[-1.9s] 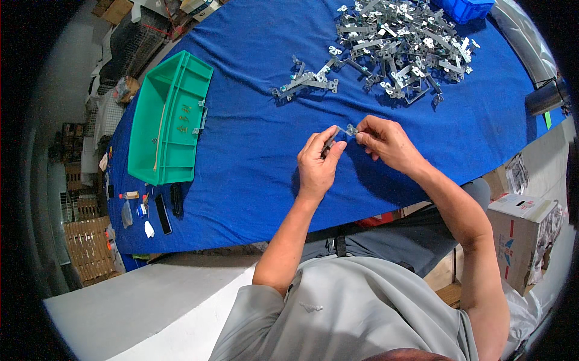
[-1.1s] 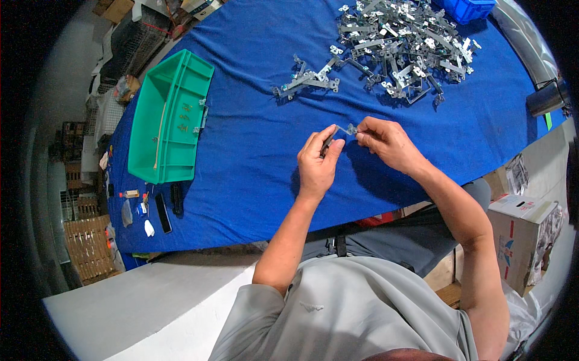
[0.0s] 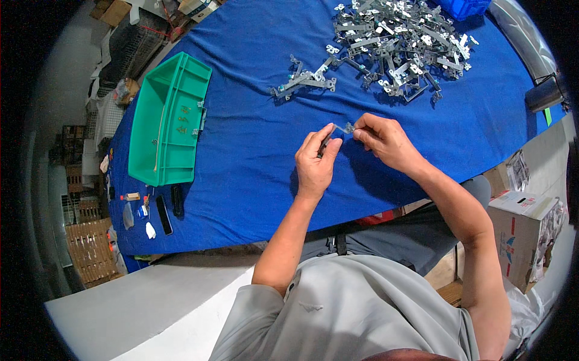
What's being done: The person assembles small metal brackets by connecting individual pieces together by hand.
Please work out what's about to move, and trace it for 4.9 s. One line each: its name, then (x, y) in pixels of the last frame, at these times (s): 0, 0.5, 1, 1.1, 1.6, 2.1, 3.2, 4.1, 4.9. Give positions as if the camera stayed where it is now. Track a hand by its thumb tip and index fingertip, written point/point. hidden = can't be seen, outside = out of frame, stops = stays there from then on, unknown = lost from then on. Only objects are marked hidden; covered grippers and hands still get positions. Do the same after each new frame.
bent metal bracket: (334, 132) (343, 136) (334, 135) (333, 128) (331, 140) (334, 139) (336, 138) (343, 141) (344, 140)
thin metal pin: (353, 129) (361, 111) (357, 117) (356, 119) (351, 125) (349, 133) stops
left hand: (338, 139)/(332, 125) (343, 143)/(337, 128) (330, 141)/(330, 128) (328, 141)/(327, 124) (326, 138)/(325, 123) (330, 139)/(332, 128) (330, 140)/(330, 131) (340, 143)/(339, 135) (338, 142)/(338, 134)
right hand: (355, 133)/(358, 134) (361, 120)/(365, 116) (356, 136)/(355, 129) (358, 128)/(358, 123) (356, 134)/(358, 132) (354, 139)/(355, 137) (352, 139)/(352, 143) (354, 132)/(350, 134) (355, 133)/(351, 137)

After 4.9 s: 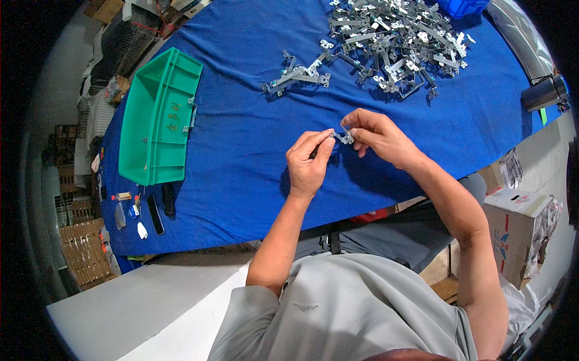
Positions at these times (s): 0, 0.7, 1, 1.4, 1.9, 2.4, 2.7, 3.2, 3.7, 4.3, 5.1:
thin metal pin: (345, 130) (347, 135) (347, 133) (351, 117) (345, 133) (346, 134) (343, 129) (348, 133) (348, 132) (350, 121) (348, 128)

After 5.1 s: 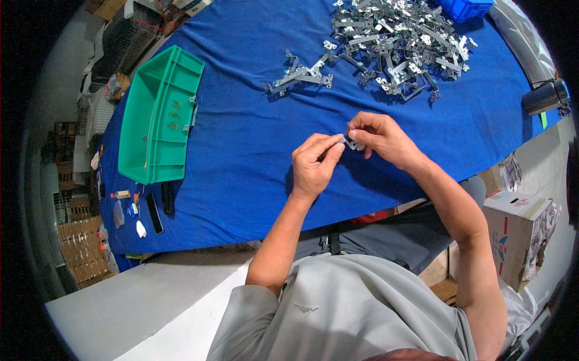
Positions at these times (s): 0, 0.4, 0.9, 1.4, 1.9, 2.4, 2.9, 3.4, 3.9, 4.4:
bent metal bracket: (346, 142) (332, 136) (334, 136) (338, 138) (346, 142) (338, 138) (344, 141) (339, 138) stops
thin metal pin: (349, 129) (347, 137) (348, 136) (347, 134) (352, 125) (349, 135) (355, 114) (348, 134) (354, 115) (349, 133)
left hand: (340, 144)/(340, 135) (327, 139)/(327, 129) (329, 140)/(328, 132) (332, 141)/(332, 131) (339, 143)/(338, 135) (332, 141)/(331, 133) stops

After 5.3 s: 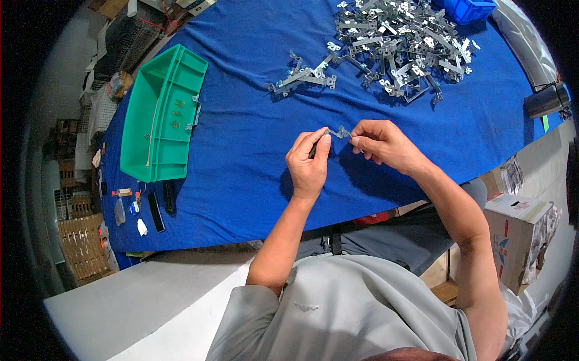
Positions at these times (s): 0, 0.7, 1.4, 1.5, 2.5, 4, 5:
bent metal bracket: (332, 134) (340, 136) (332, 133) (332, 133) (342, 136) stops
right hand: (352, 140)/(352, 146) (352, 136)/(350, 135) (353, 140)/(353, 144) (353, 140)/(353, 144) (354, 131)/(355, 131) stops

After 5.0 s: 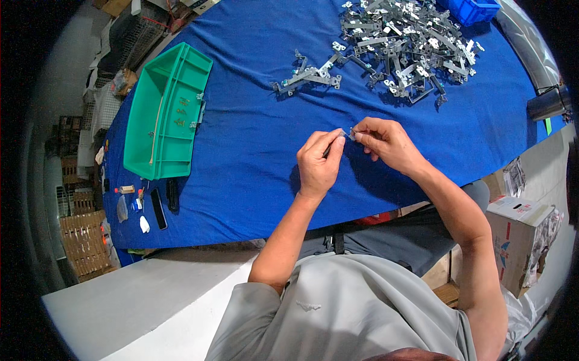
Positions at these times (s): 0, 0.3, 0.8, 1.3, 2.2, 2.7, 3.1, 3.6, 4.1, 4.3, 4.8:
bent metal bracket: (346, 134) (335, 131) (343, 133) (336, 131) (348, 138) (208, 109) (219, 110) (211, 118) stops
thin metal pin: (353, 133) (358, 127) (357, 134) (355, 133) (371, 107) (365, 111) (361, 113) (356, 117) stops
small tangle of metal brackets: (309, 76) (309, 76) (309, 76) (309, 76) (309, 76) (309, 76) (309, 76) (309, 76) (313, 70) (320, 66) (316, 73)
left hand: (340, 138)/(339, 131) (332, 136)/(332, 129) (337, 137)/(336, 130) (331, 136)/(331, 130) (346, 140)/(344, 133) (208, 113)/(203, 107) (213, 119)/(212, 107) (299, 82)/(300, 69) (283, 63)/(281, 61) (288, 60)/(285, 58) (281, 70)/(280, 63)
right hand: (357, 136)/(356, 133) (361, 129)/(361, 134) (356, 135)/(356, 135) (359, 135)/(359, 141) (368, 117)/(368, 120) (362, 121)/(366, 125) (361, 123)/(364, 124) stops

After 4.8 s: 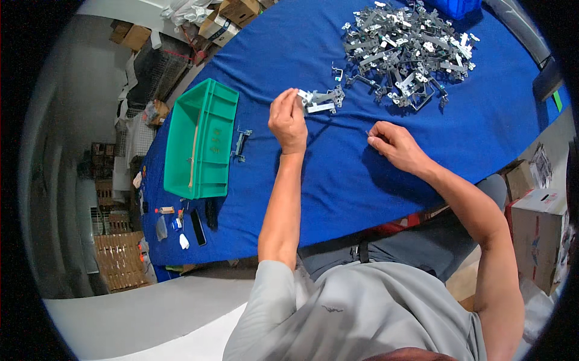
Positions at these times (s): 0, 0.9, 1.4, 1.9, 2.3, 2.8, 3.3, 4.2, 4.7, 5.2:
thin metal pin: (367, 133) (360, 148) (363, 149) (363, 148) (362, 149) (367, 148) (375, 138) (368, 150) stops
bent metal bracket: (303, 97) (343, 158) (349, 151) (350, 148) (349, 148) (357, 151) (356, 151) (364, 155) (358, 152) (365, 155)
bent metal bracket: (320, 107) (316, 132) stops
left hand: (297, 97)/(295, 92) (338, 163)/(339, 153) (343, 158)/(344, 148) (342, 150)/(346, 145) (340, 149)/(345, 149) (351, 155)/(350, 148) (351, 156)/(349, 149) (357, 159)/(356, 152) (352, 157)/(350, 149) (359, 160)/(358, 152)
right hand: (369, 140)/(373, 139) (365, 153)/(365, 153) (366, 153)/(366, 155) (367, 151)/(367, 152) (367, 154)/(367, 157) (371, 151)/(368, 150) (373, 138)/(372, 142) (371, 147)/(366, 150) (372, 152)/(372, 158) (370, 150)/(368, 151)

